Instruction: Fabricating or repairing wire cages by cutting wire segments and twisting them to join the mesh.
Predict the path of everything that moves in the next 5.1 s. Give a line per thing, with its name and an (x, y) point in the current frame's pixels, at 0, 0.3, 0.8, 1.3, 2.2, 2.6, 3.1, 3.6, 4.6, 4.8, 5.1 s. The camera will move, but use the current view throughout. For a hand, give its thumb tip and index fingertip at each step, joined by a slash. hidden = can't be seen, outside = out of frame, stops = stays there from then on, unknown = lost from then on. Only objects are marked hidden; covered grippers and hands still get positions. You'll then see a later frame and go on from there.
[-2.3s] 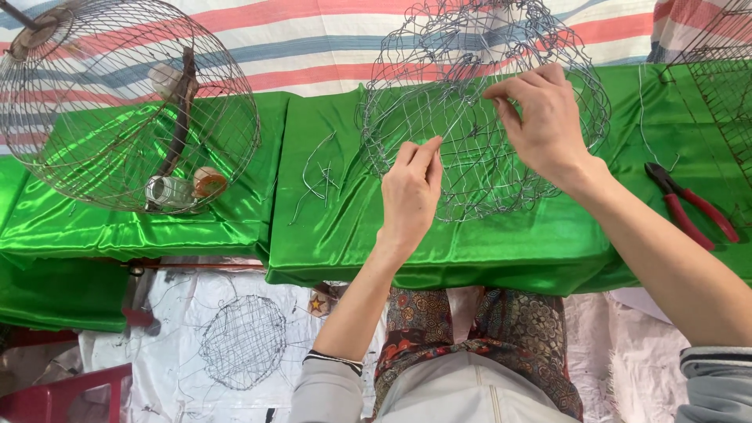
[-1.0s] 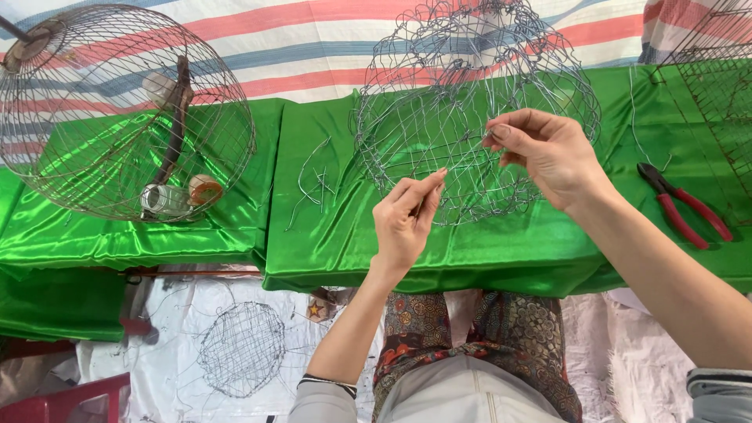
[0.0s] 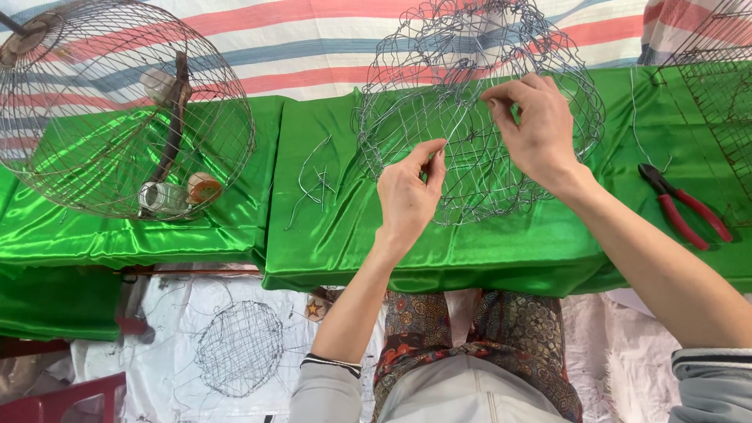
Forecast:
short silver wire segment: (459, 120) (464, 114) (469, 108) (465, 111) (461, 133) (456, 134) (457, 135) (452, 142) (450, 148) (449, 146) (431, 166)
left hand: (439, 156)/(445, 145) (444, 145)/(449, 138) (450, 131)/(455, 128) (445, 136)/(451, 137) (453, 163)/(453, 175) (439, 165)/(435, 174) (439, 164)/(432, 172) (410, 187)/(432, 166) (435, 184)/(432, 170) (424, 199)/(431, 170) (416, 204)/(415, 199)
right hand: (493, 103)/(486, 98) (504, 100)/(491, 95) (501, 106)/(489, 101) (500, 107)/(489, 103) (475, 126)/(483, 117) (474, 124)/(483, 119) (474, 126)/(485, 121) (466, 134)/(474, 127) (473, 127)/(483, 117) (470, 127)/(483, 116) (464, 135)/(468, 115)

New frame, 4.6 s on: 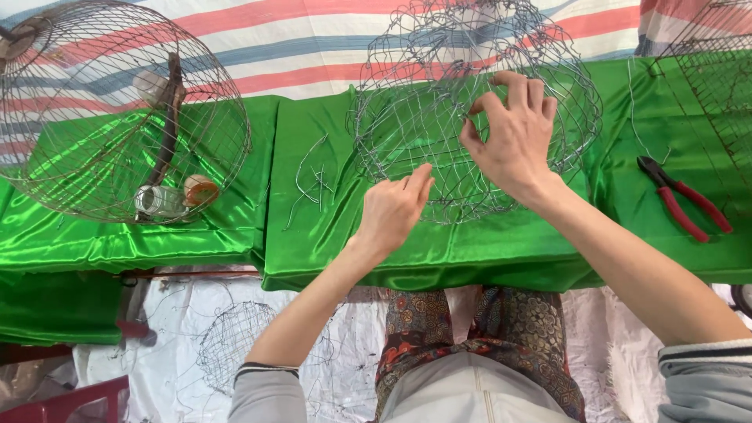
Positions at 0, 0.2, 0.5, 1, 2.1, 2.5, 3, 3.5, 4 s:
short silver wire segment: (447, 145) (445, 143) (427, 163) stops
left hand: (431, 182)/(429, 167) (421, 197)/(427, 167) (413, 202)/(412, 197) (412, 203)/(405, 203) (406, 206)/(398, 204) (408, 207)/(404, 200) (418, 207)/(413, 192) stops
right hand: (469, 123)/(479, 113) (466, 123)/(479, 111) (460, 131)/(464, 111) (436, 196)/(436, 187) (420, 189)/(419, 199) stops

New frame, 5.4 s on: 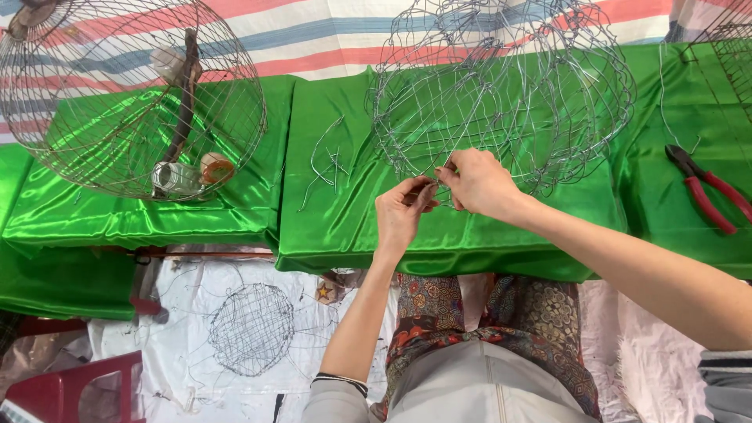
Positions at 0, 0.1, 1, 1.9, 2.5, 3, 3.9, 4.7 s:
left hand: (436, 187)/(434, 182) (436, 188)/(434, 182) (434, 182)/(431, 176) (432, 182)/(428, 174) (423, 173)/(422, 163) (433, 175)/(437, 173) (439, 176)/(437, 178) (441, 177)/(437, 179)
right hand: (441, 175)/(446, 185) (443, 174)/(445, 185) (442, 169)/(440, 192) (445, 185)/(436, 179) (438, 178)/(445, 177) (440, 181)/(444, 176) (662, 191)/(714, 178) (676, 197)/(720, 176)

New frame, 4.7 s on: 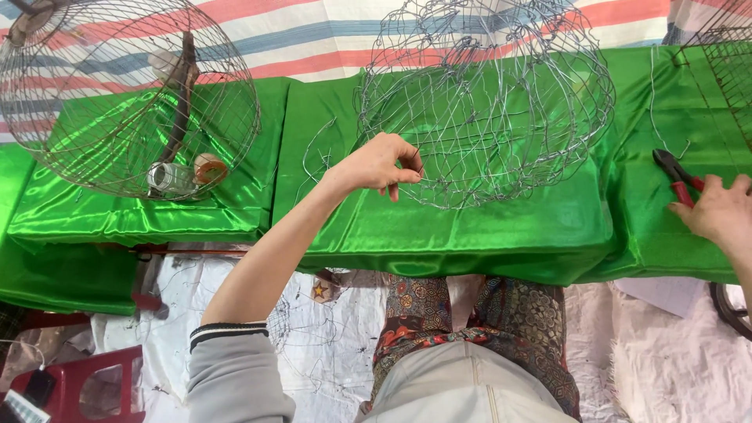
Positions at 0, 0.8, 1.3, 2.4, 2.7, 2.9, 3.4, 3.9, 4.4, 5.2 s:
red-handled cutting pliers: (685, 186) (696, 181) (466, 241) (447, 216) (447, 215) (446, 215) (446, 217) (443, 217) stops
right hand: (666, 201)/(711, 181) (691, 193)/(702, 199) (484, 261)/(462, 260) (473, 229)/(438, 227) (478, 233)/(439, 229) (479, 231)/(434, 227) (481, 237)/(432, 231) (476, 234)/(429, 232) (472, 230)/(429, 229) (463, 228)/(431, 226)

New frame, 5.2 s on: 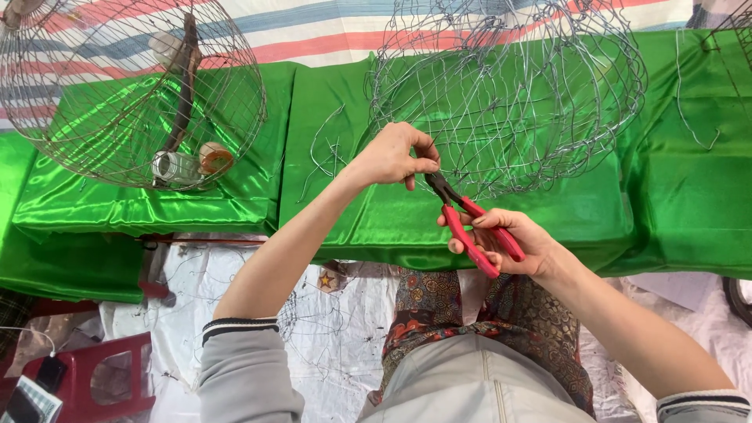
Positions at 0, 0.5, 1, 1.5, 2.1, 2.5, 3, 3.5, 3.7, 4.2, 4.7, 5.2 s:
red-handled cutting pliers: (458, 211) (460, 213) (462, 213) (461, 213) (459, 216) (458, 233) (463, 225) (464, 222) (462, 220) (462, 222) (465, 224) (484, 216)
right hand: (481, 223)/(447, 220) (483, 228)/(447, 224) (472, 230)/(447, 235) (466, 234)/(444, 227) (459, 242)/(453, 235) (445, 255)/(444, 246) (459, 245)/(452, 244) (455, 236)/(457, 246) (451, 232)/(455, 245) (454, 234)/(456, 249) (457, 241)/(463, 252) (484, 235)/(483, 248)

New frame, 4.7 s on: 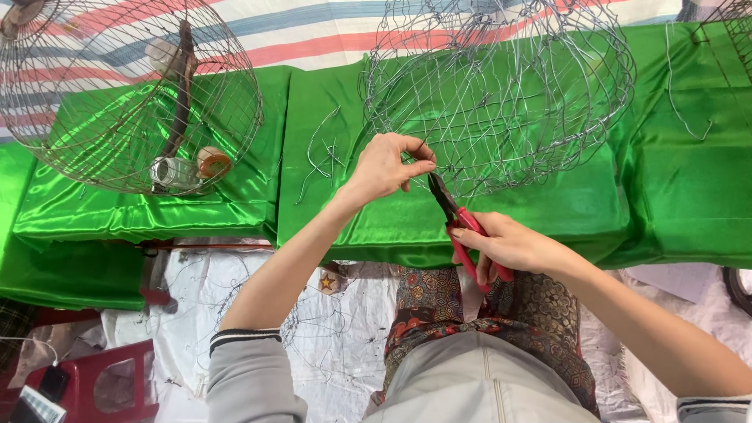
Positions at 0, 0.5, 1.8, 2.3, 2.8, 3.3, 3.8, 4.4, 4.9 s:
red-handled cutting pliers: (459, 219) (478, 210) (459, 211) (476, 208) (474, 193) (474, 193) (475, 196) (478, 208) (459, 209)
left hand: (433, 167)/(436, 163) (425, 177)/(430, 167) (426, 171)/(429, 161) (421, 171)/(419, 150) (421, 169)/(415, 168) (422, 167)/(417, 163) stops
right hand: (452, 235)/(458, 247) (479, 229)/(478, 243) (458, 227)/(456, 230) (478, 224)/(471, 233) (476, 200)/(465, 222) (476, 210)/(472, 225) (476, 209)/(472, 222) (485, 223)/(482, 237) (460, 222)/(450, 223)

